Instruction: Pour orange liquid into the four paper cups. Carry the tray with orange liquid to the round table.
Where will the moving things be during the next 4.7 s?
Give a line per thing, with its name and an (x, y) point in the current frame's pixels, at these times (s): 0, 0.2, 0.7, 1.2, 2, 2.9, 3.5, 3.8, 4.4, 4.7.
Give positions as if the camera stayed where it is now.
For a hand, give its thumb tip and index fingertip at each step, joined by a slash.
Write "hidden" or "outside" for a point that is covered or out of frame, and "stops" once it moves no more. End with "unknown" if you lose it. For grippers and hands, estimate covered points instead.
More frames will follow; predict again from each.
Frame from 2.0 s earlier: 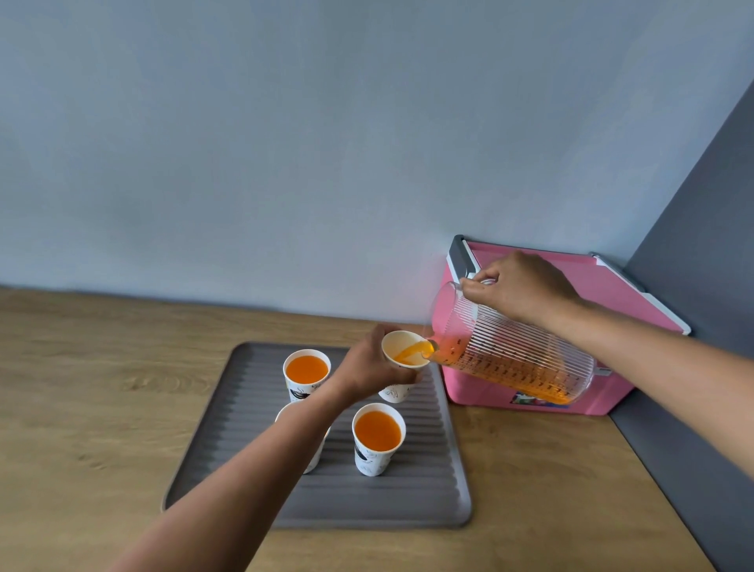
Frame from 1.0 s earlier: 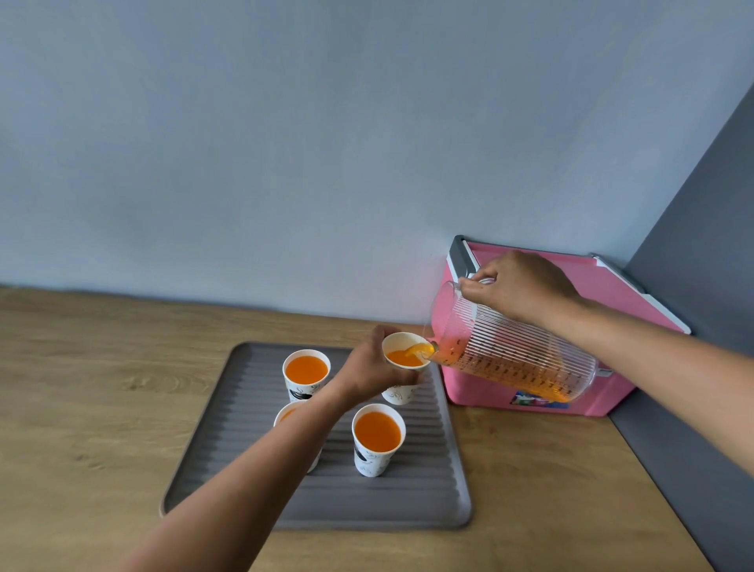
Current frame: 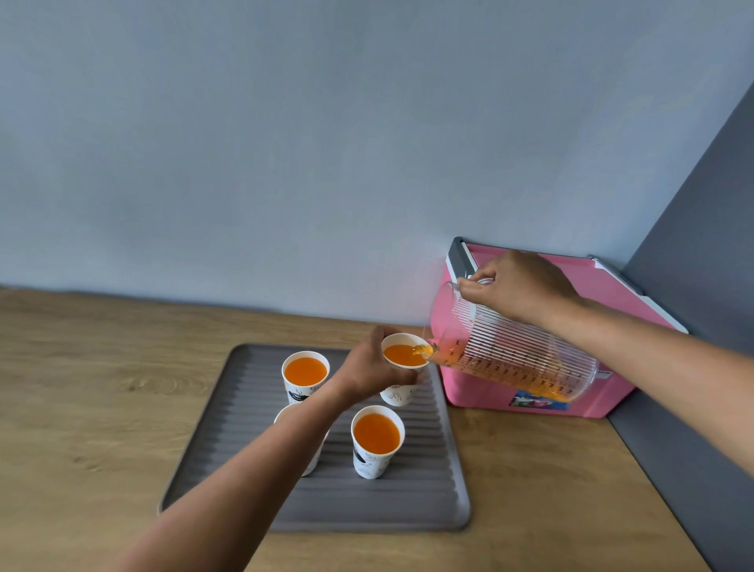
clear plastic measuring pitcher: (512, 346) (513, 345) (513, 348) (504, 371) (487, 409) (494, 405) (563, 432) (571, 436) stops
white printed paper cup: (403, 366) (403, 365) (403, 366) (397, 362) (374, 380) stops
left hand: (423, 376)/(401, 331) (424, 375)/(401, 332) (424, 375)/(401, 332) (417, 370)/(394, 329) (389, 395)/(368, 353) (474, 371)/(470, 359) (566, 422)/(574, 396) (584, 421)/(578, 396) (560, 418)/(548, 391) (482, 421)/(485, 397)
right hand: (456, 277)/(467, 281) (456, 277)/(467, 280) (456, 279)/(467, 283) (485, 295)/(491, 317) (511, 334)/(509, 363) (553, 351)/(539, 371) (641, 414)/(623, 413) (653, 419)/(633, 422) (688, 424)/(680, 400) (570, 426)/(554, 406)

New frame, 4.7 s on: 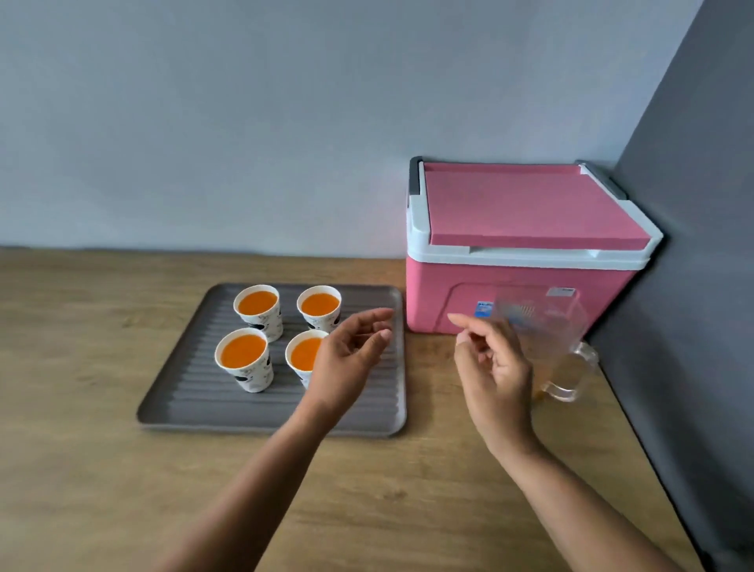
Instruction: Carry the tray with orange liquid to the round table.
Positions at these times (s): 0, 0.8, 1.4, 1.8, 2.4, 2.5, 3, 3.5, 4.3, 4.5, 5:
white printed paper cup: (320, 310) (320, 310) (320, 310) (320, 310) (320, 310) (320, 310) (319, 307) (318, 307) (330, 311) (327, 312) (316, 331)
white printed paper cup: (259, 311) (259, 311) (259, 311) (259, 311) (259, 311) (259, 311) (263, 308) (266, 309) (269, 309) (268, 311) (251, 335)
white printed paper cup: (245, 359) (242, 356) (242, 353) (243, 353) (245, 355) (245, 355) (245, 355) (245, 355) (245, 355) (245, 357) (230, 388)
white printed paper cup: (305, 357) (319, 360) (309, 355) (307, 354) (308, 354) (308, 354) (308, 354) (308, 354) (308, 354) (307, 355) (298, 382)
gray ribbed tray: (284, 356) (284, 356) (284, 356) (284, 356) (284, 356) (284, 356) (284, 356) (284, 356) (284, 356) (280, 357) (271, 385)
left hand: (386, 336)/(390, 313) (254, 394)/(238, 336) (257, 374)/(238, 339) (258, 374)/(237, 338) (204, 301)/(205, 286) (223, 302)/(223, 284) (244, 307)/(249, 283) (244, 305)/(252, 288) (186, 338)/(184, 320) (177, 342)/(181, 321) (152, 373)/(157, 349)
right hand: (463, 336)/(450, 318) (302, 392)/(319, 352) (288, 379)/(312, 347) (287, 379)/(306, 349) (312, 305)/(341, 288) (317, 305)/(345, 281) (297, 312)/(314, 291) (298, 312)/(312, 291) (387, 341)/(405, 324) (396, 343)/(404, 325) (398, 365)/(400, 341)

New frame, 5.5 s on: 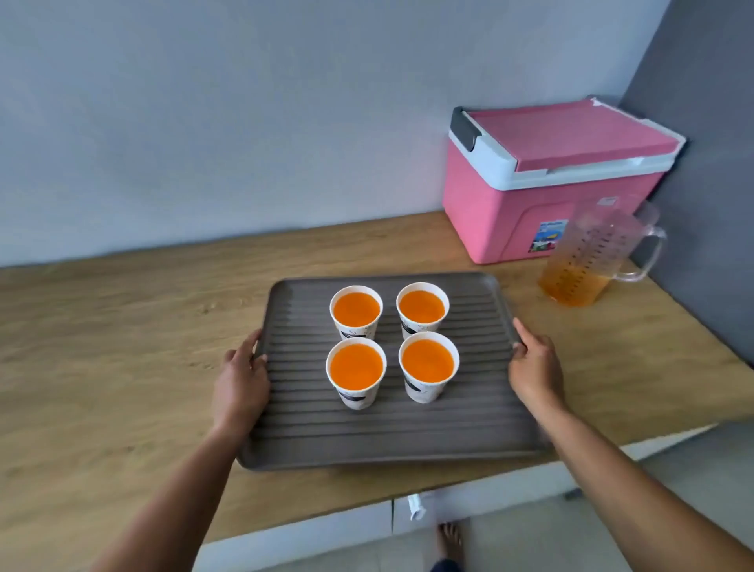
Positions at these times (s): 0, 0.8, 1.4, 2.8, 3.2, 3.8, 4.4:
white printed paper cup: (422, 309) (636, 455) outside hidden hidden hidden hidden
white printed paper cup: (356, 313) (542, 427) outside hidden hidden hidden hidden
white printed paper cup: (356, 373) (533, 542) outside hidden hidden hidden hidden
white printed paper cup: (428, 367) outside outside hidden hidden hidden hidden
gray ribbed tray: (391, 368) (579, 549) outside hidden hidden hidden hidden
left hand: (262, 356)/(261, 330) (401, 423)/(410, 387) outside outside outside outside outside
right hand: (520, 346)/(516, 321) outside unknown

